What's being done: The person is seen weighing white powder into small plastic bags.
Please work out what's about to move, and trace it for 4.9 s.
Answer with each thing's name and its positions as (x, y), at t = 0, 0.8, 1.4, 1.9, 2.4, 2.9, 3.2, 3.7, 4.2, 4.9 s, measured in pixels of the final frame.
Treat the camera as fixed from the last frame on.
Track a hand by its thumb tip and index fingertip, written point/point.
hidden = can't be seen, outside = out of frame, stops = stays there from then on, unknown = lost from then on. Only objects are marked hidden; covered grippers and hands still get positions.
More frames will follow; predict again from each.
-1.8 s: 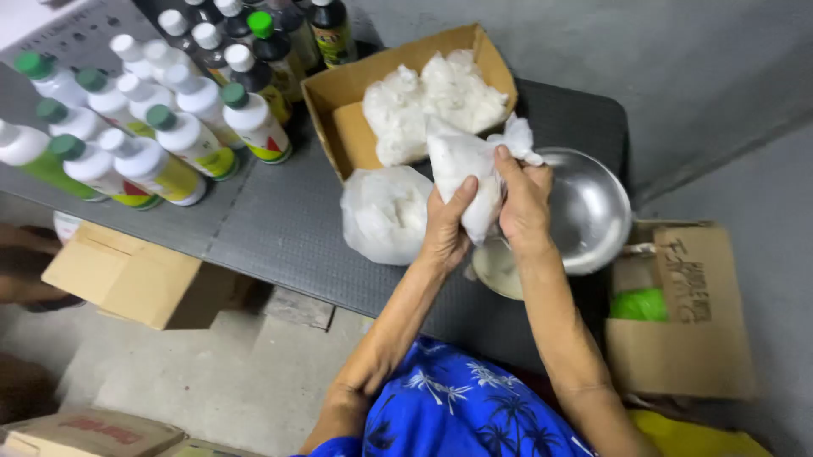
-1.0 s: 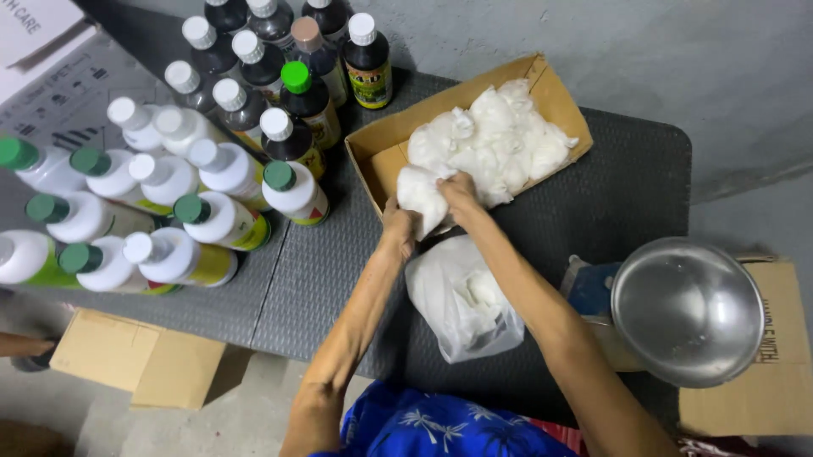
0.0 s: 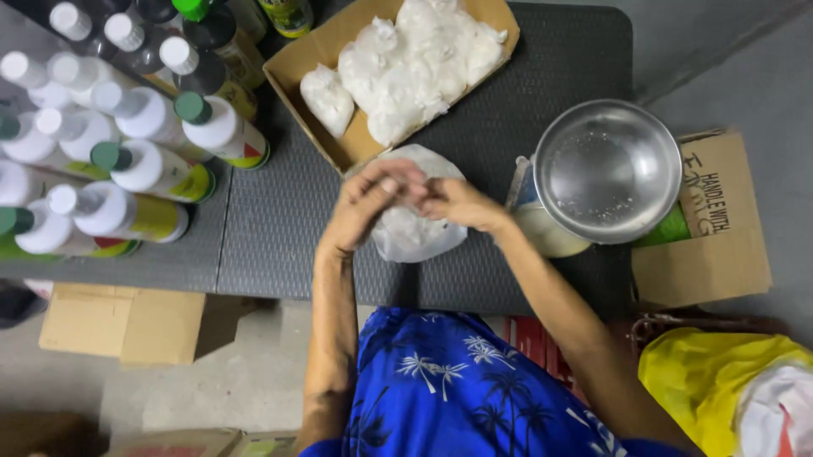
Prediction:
small clear plastic bag: hidden (420, 164) (436, 165) (432, 161) (422, 182) (424, 180) (416, 181) (420, 191) (516, 174) (606, 195)
left hand: (394, 182)/(410, 168) (403, 207)/(389, 185) (375, 172)/(382, 171) (394, 168)/(399, 164) (382, 174)/(395, 175) (391, 188)/(389, 183) (383, 188)/(382, 168) (376, 208)/(374, 188) (524, 214)/(531, 170) (647, 221)/(668, 192)
right hand: (422, 208)/(415, 199) (439, 148)/(438, 152) (469, 163)/(468, 166) (480, 153)/(474, 153) (446, 197)/(448, 199) (461, 178)/(447, 175) (449, 212)/(436, 192) (464, 224)/(447, 192) (569, 230)/(610, 176) (730, 259)/(748, 185)

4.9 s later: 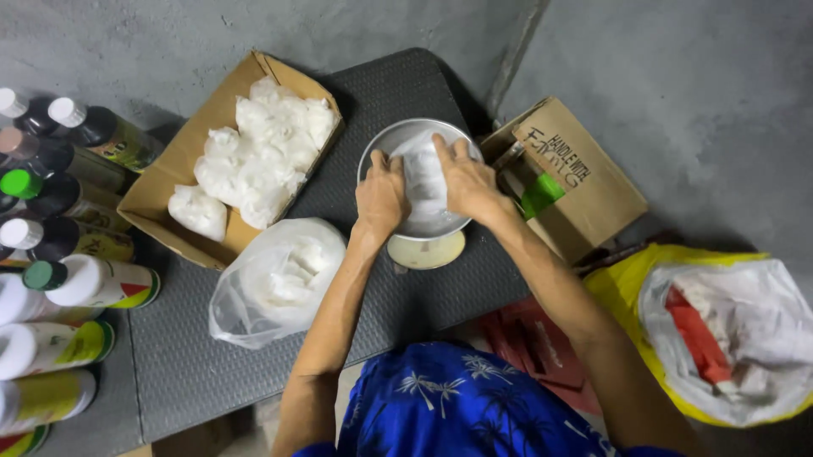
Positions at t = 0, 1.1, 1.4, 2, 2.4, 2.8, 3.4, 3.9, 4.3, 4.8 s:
red plastic scoop: (697, 335) (697, 335) (685, 337) (673, 325) (742, 348) (768, 350) (713, 365) (689, 363) (672, 330) (654, 318)
yellow sack with white lining: (711, 330) (711, 330) (711, 330) (702, 334) (695, 320) (703, 314) (703, 345) (721, 335) (705, 334) (701, 346)
left hand: (395, 192)/(396, 163) (575, 263)/(597, 244) (624, 309)/(645, 297) (709, 328)/(683, 285) (699, 291)/(691, 280) (745, 282)/(734, 264) (678, 342)/(669, 318) (717, 281)/(698, 265) (678, 243)/(676, 255) (677, 276)/(680, 279)
right hand: (462, 194)/(441, 134) (643, 304)/(659, 290) (731, 378)/(753, 369) (747, 346)/(771, 326) outside outside outside/(807, 383) (751, 380)/(764, 379) (747, 354)/(752, 341) (720, 331)/(732, 332)

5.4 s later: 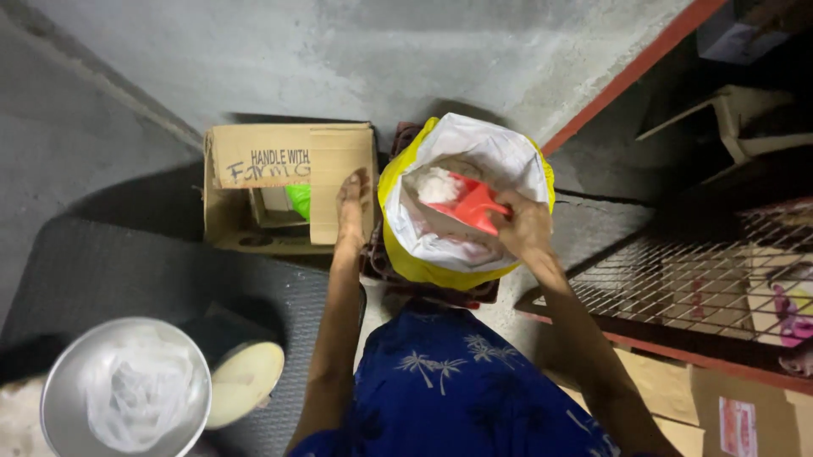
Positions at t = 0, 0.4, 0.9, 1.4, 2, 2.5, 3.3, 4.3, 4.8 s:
small clear plastic bag: (137, 396) (137, 396) (137, 396) (137, 396) (115, 363) (111, 375) (106, 372) (129, 355) (109, 367)
red plastic scoop: (466, 202) (469, 199) (455, 197) (323, 267) (79, 413) outside outside outside outside
left hand: (353, 177)/(363, 169) (393, 206)/(391, 179) (373, 257)/(357, 232) (156, 433)/(126, 431) (44, 455)/(24, 456) outside outside (8, 434)/(21, 417) outside
right hand: (490, 213)/(496, 201) (498, 214)/(501, 210) (487, 213)/(499, 207) (363, 273)/(373, 265) (116, 394)/(110, 377) (20, 422)/(10, 438) outside (20, 440)/(3, 451) (17, 444)/(18, 454)

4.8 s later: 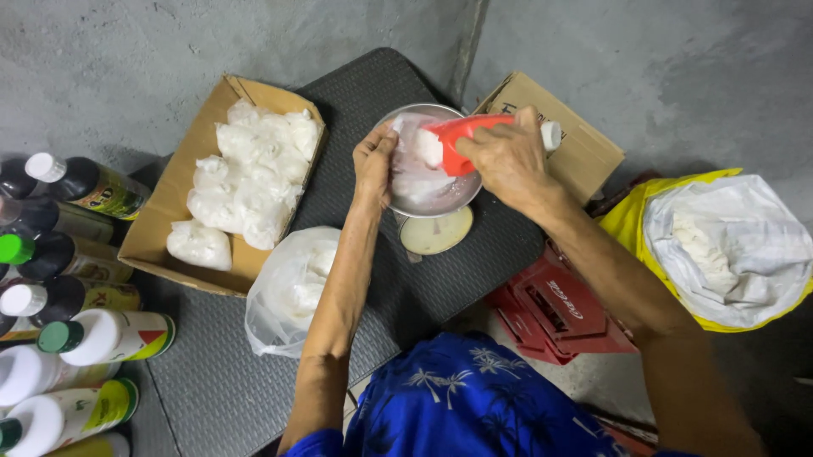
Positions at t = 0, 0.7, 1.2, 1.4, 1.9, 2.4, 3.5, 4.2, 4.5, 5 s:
small clear plastic bag: (419, 163) (426, 164) (408, 166) (408, 166) (408, 166) (408, 166) (408, 166) (408, 166) (408, 166) (403, 150)
red plastic scoop: (460, 143) (477, 141) (679, 204) outside outside (800, 274) (795, 267) outside (805, 248) (566, 170)
yellow sack with white lining: (714, 250) (714, 250) (714, 250) (714, 250) (752, 277) (768, 274) (719, 303) (715, 261) (691, 253) (691, 253)
left hand: (391, 134)/(400, 124) (394, 138)/(390, 121) (535, 144)/(533, 120) (632, 191)/(640, 173) (740, 262)/(745, 231) (700, 178)/(702, 186) (711, 198)/(724, 217) (648, 204)/(660, 208) (644, 211)/(653, 207) (389, 160)/(375, 140)
right hand: (475, 146)/(467, 152) (512, 157)/(504, 145) (692, 244)/(709, 243) outside (780, 323)/outside (792, 291)/(799, 277) (787, 290)/(809, 288) outside outside (594, 190)/(610, 183)

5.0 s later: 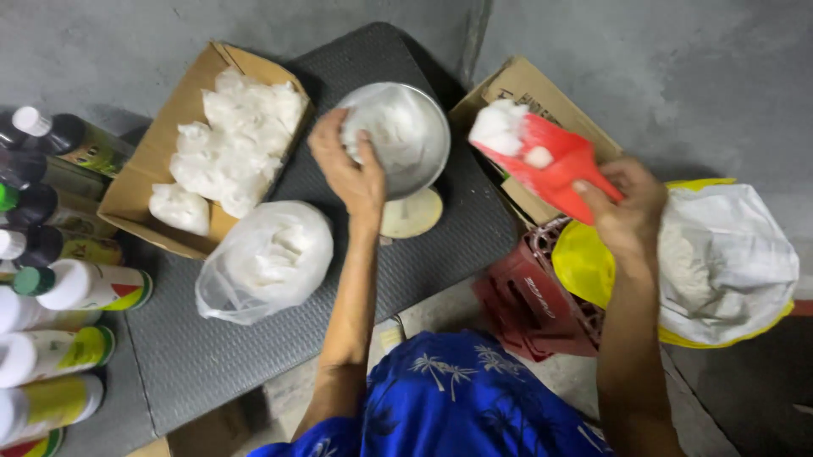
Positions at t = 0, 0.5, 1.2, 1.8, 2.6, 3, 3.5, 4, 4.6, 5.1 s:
small clear plastic bag: (391, 132) (389, 135) (378, 138) (380, 135) (374, 142) stops
red plastic scoop: (549, 159) (428, 135) (408, 118) (408, 118) (638, 181) (738, 292) (667, 284) stops
left hand: (366, 135)/(352, 112) (360, 110)/(358, 121) (333, 102)/(345, 96) (339, 96)/(351, 88) (463, 106)/(455, 71) (675, 244)/(693, 238) (715, 206)/(723, 205) (788, 275)/(799, 241) (558, 159)/(616, 139) (467, 164)/(477, 154)
right hand: (579, 184)/(595, 178) (440, 135)/(446, 124) (415, 97)/(401, 101) (422, 102)/(400, 97) (682, 203)/(700, 204) (790, 307)/(811, 315) (810, 247)/outside outside/(795, 227) outside/(732, 145) (553, 157)/(532, 149)

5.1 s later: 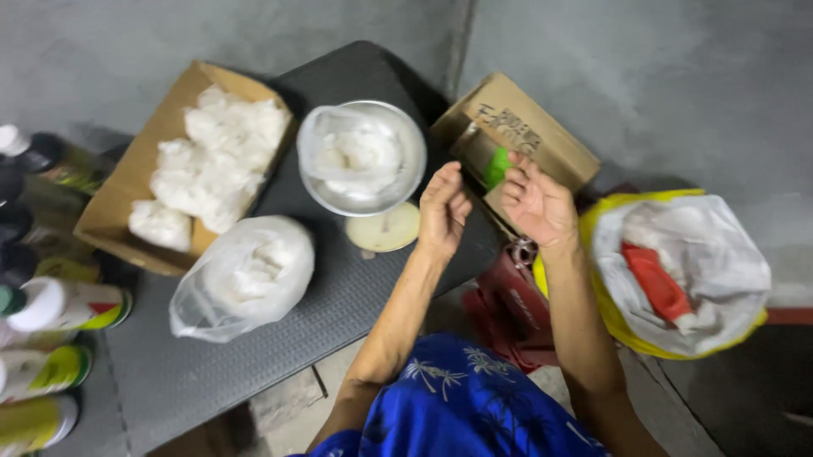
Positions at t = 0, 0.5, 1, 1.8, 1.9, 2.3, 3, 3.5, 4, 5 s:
small clear plastic bag: (353, 151) (356, 143) (357, 153) (342, 122) (340, 114) (330, 114) (358, 130) (378, 144) (375, 148) (365, 172)
left hand: (451, 175)/(461, 165) (323, 189)/(322, 176) (322, 163)/(302, 151) (240, 74)/(236, 65) (229, 64)/(228, 55) (209, 36)/(209, 27) (291, 74)/(291, 62) (349, 201)/(301, 128) (352, 191)/(330, 161) (359, 172)/(361, 178)
right hand: (536, 167)/(515, 159) (399, 145)/(398, 122) (366, 153)/(380, 130) (368, 21)/(367, 18) (368, 7)/(366, 4) outside (343, 206)/(344, 150) (338, 142)/(337, 149) (338, 136)/(340, 136) (358, 86)/(344, 48)

